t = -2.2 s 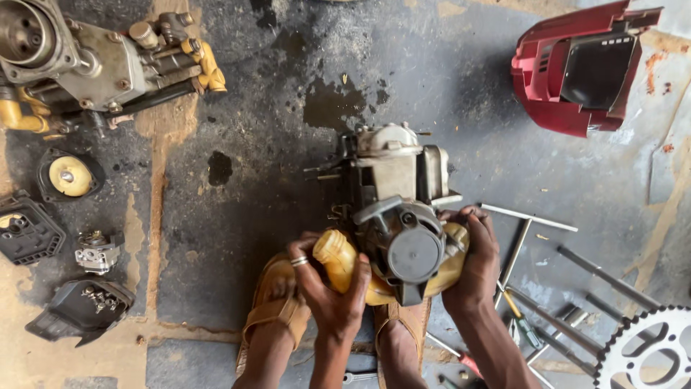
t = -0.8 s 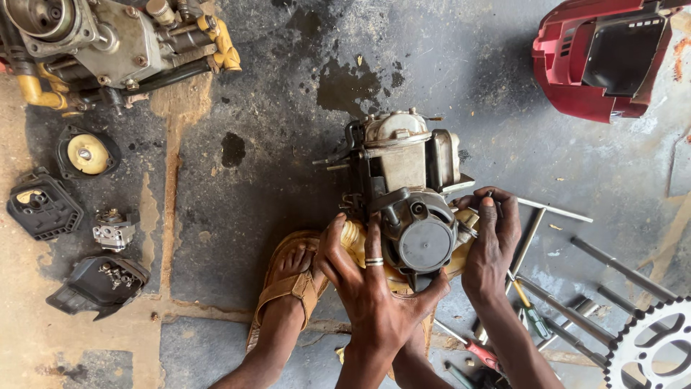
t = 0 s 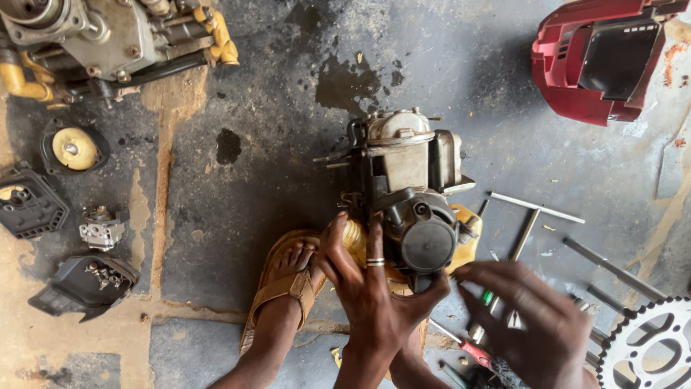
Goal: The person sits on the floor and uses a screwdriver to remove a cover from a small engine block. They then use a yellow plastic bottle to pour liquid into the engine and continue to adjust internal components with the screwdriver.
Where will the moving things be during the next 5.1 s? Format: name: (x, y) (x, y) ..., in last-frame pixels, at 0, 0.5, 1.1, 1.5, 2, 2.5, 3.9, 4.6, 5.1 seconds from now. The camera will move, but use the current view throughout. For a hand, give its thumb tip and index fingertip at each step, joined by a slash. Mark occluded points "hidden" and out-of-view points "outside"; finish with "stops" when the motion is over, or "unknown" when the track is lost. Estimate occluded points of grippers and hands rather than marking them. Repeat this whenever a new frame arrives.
yellow plastic fuel tank: (355, 240) (358, 239) (364, 235) (368, 233) (366, 234) (365, 236) (374, 235) stops
long screwdriver with dark green handle: hidden hidden hidden hidden hidden hidden (505, 352) (509, 368) (562, 355)
left hand: (448, 281)/(370, 219) (432, 273)/(372, 215) (440, 279)/(375, 214) (437, 284)/(377, 214) (445, 280)/(374, 213) (451, 281)/(377, 215) (457, 279)/(380, 212) (454, 276)/(376, 212) (460, 281)/(377, 213)
right hand: (463, 294)/(469, 271) (441, 316)/(423, 280) (435, 310)/(408, 275) (425, 292)/(403, 271) (424, 292)/(418, 277) (467, 285)/(464, 259) (499, 369)/(504, 371) outside/(549, 370) (571, 386)/(544, 332)

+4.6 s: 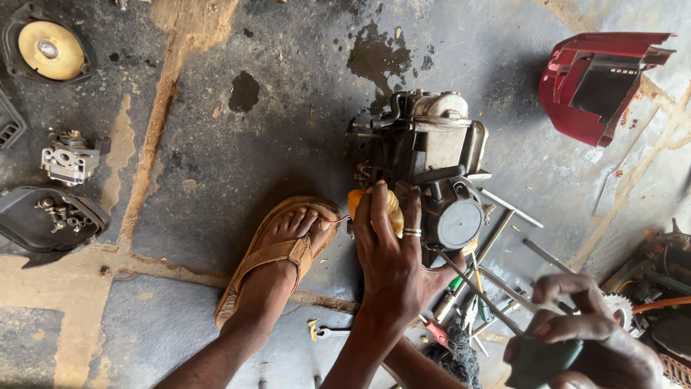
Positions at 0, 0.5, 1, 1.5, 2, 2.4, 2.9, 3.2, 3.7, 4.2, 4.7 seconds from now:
long screwdriver with dark green handle: (520, 335) (538, 326) (509, 316) (512, 325) (521, 325) (509, 321) (516, 308) (526, 303) (528, 303) (506, 315) (503, 302)
right hand: (570, 370)/(555, 335) (544, 351)/(524, 308) (520, 388)/(528, 324) (503, 337)/(513, 287) (529, 388)/(530, 327) (565, 344)/(538, 304) (546, 328)/(509, 289) (523, 292)/(536, 247) (537, 310)/(555, 263) (521, 342)/(525, 288) (503, 339)/(487, 303)

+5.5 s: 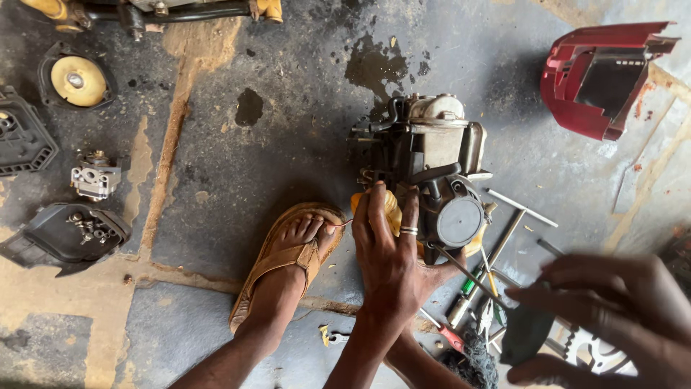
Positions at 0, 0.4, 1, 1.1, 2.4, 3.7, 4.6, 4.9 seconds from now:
long screwdriver with dark green handle: (512, 312) (501, 311) (501, 310) (521, 308) (499, 311) (471, 301) (467, 282) (471, 294)
left hand: (468, 262)/(407, 190) (466, 262)/(407, 190) (467, 263)/(408, 187) (465, 265)/(407, 188) (467, 259)/(410, 190) (459, 263)/(409, 186) (452, 263)/(413, 189) (454, 261)/(412, 186)
right hand: (516, 345)/(521, 290) (521, 368)/(520, 297) (513, 345)/(516, 286) (522, 307)/(546, 250) (522, 373)/(515, 301) (431, 325)/(405, 323) (485, 279)/(476, 318) (496, 274)/(512, 319)

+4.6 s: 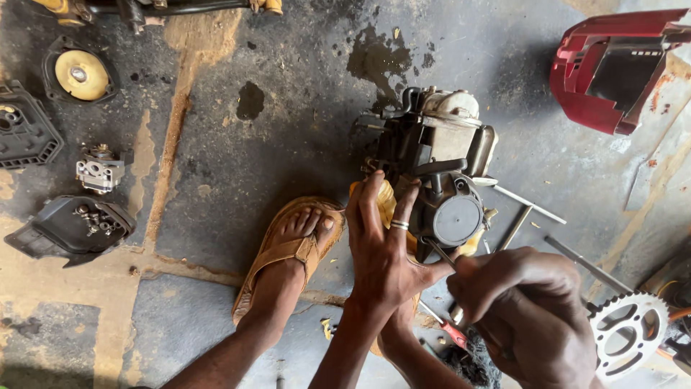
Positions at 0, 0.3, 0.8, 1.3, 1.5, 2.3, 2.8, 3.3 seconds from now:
long screwdriver with dark green handle: (464, 276) (467, 287) (528, 285) (544, 274) (530, 271) (510, 264) (559, 216) (535, 201)
right hand: (483, 272)/(473, 312) (492, 266)/(508, 312) (601, 302)/(613, 359) (585, 249)/(602, 306) (553, 288)/(563, 320) (566, 238)/(572, 294) (650, 178)/(660, 241) (572, 171)/(594, 232)

